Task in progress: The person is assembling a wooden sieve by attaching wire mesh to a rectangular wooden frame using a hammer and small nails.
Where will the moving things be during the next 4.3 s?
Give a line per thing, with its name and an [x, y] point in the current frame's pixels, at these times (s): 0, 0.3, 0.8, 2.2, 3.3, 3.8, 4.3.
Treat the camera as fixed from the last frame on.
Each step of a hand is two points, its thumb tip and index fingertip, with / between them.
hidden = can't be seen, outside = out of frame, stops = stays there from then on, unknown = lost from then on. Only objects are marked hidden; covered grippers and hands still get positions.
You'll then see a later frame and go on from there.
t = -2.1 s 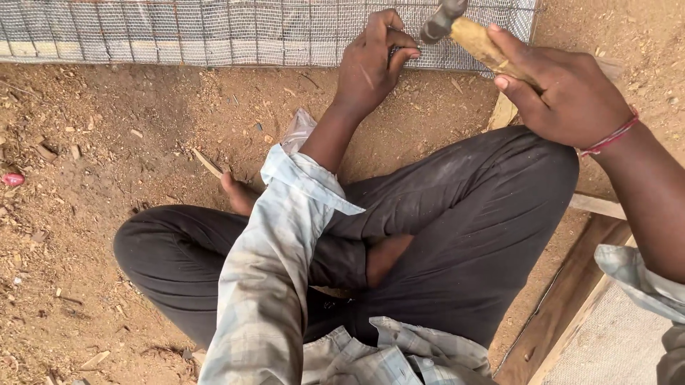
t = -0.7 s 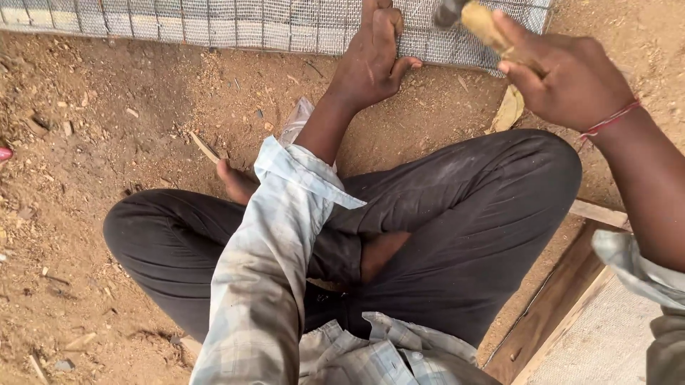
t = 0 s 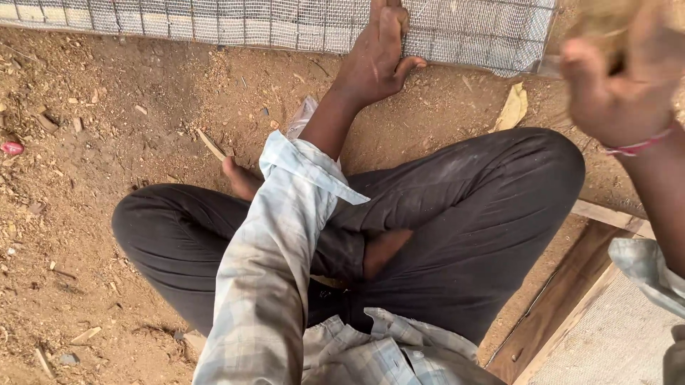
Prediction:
wooden-handled hammer: [606, 24] [559, 33] [564, 46] [575, 108] outside outside outside
left hand: [429, 60]/[404, 24] [428, 55]/[406, 12] [426, 60]/[402, 16] [319, 146]/[317, 138] [527, 24]/[527, 19] [517, 29]/[512, 17] [500, 26]/[489, 21]
right hand: [553, 51]/[570, 26] [553, 72]/[558, 30] [527, 72]/[547, 7] [529, 102]/[555, 40] [647, 106]/outside [606, 83]/[663, 28] [640, 92]/outside

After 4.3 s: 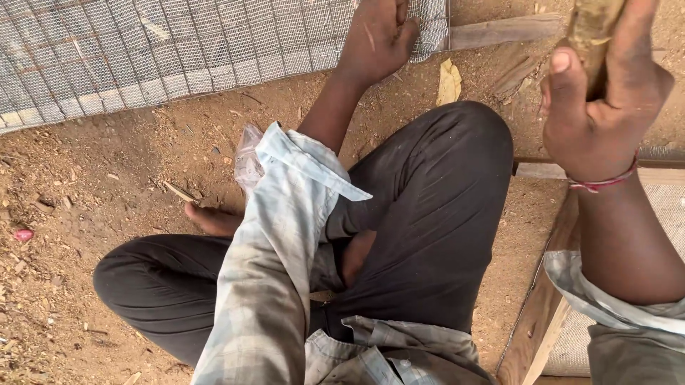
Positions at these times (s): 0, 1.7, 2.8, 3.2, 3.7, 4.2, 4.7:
wooden-handled hammer: [592, 32] [504, 26] [584, 33] [660, 31] stops
wooden sieve frame with wire mesh: [209, 45] [209, 45] [209, 45] [209, 45] [209, 45] [140, 132] [133, 130]
left hand: [414, 21]/[401, 20] [409, 8]/[404, 8] unknown
right hand: [546, 69]/[595, 2] [541, 48]/[541, 16] [570, 53]/[584, 21] [508, 55]/[521, 19] [571, 64]/[589, 27] [424, 349]/[411, 293] [404, 50]/[414, 15]

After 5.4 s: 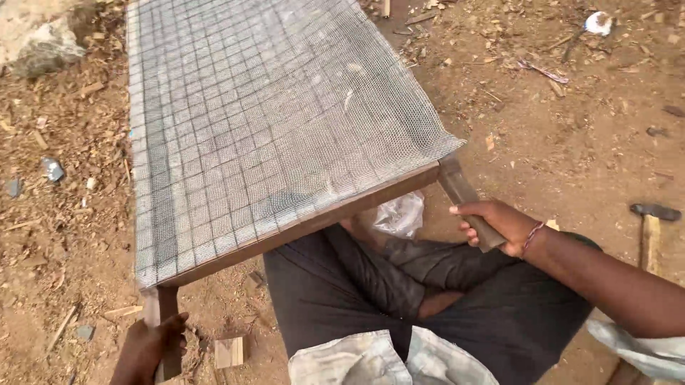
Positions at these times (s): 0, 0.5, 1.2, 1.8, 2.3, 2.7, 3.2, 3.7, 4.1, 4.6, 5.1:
wooden-handled hammer: [651, 235] [651, 235] [651, 235] [651, 235] [651, 235] [651, 235] [651, 235] [651, 235] [651, 235] [651, 235] outside
wooden sieve frame with wire mesh: [273, 118] [378, 123] [456, 118] [394, 112] [344, 94] [317, 70] [329, 79] [340, 86] [354, 92] [332, 116] [332, 116]
left hand: [186, 318]/[184, 327] [248, 329]/[249, 326] [218, 175]/[212, 174] [309, 340]/[313, 322] [192, 276]/[188, 262] [225, 206]/[221, 208] [416, 137]/[407, 103] [390, 146]/[398, 119] [377, 159]/[384, 128] [424, 205]/[424, 206] [420, 206]/[420, 206]
right hand: [460, 211]/[466, 218] [641, 262]/[658, 276] [545, 378]/[530, 367] [342, 362]/[332, 339] [443, 323]/[438, 307] [573, 255]/[578, 242] [573, 141]/[591, 114] [549, 99]/[552, 96] [545, 104]/[550, 94] [593, 156]/[619, 130] outside

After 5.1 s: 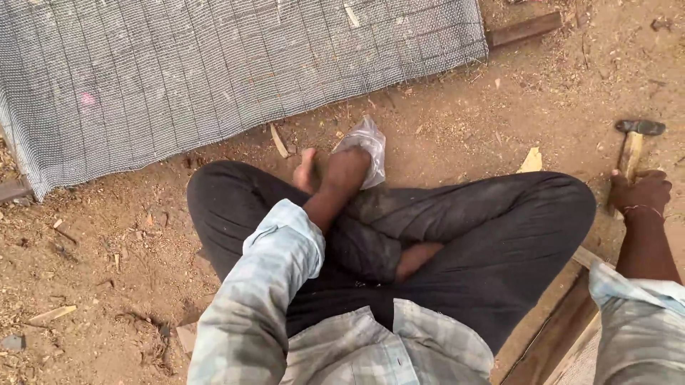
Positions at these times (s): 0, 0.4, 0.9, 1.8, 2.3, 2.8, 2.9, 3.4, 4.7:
wooden-handled hammer: [632, 156] [636, 148] [597, 94] [401, 39] [397, 33] [375, 34] [347, 31] [272, 8] [254, 21]
left hand: [359, 166]/[359, 166] [357, 162]/[357, 161] [357, 156]/[357, 151] [326, 44]/[328, 44] [335, 48]/[340, 44] [331, 52]/[336, 55] [332, 55]/[335, 52] [326, 62]/[312, 28] [307, 48]/[294, 27]
right hand: [612, 175]/[651, 178] [623, 166]/[649, 176] [594, 117]/[594, 117] [428, 97]/[436, 78] [427, 94]/[436, 74] [418, 97]/[423, 73] [402, 97]/[409, 60] [378, 77]/[391, 31] [381, 79]/[386, 28]

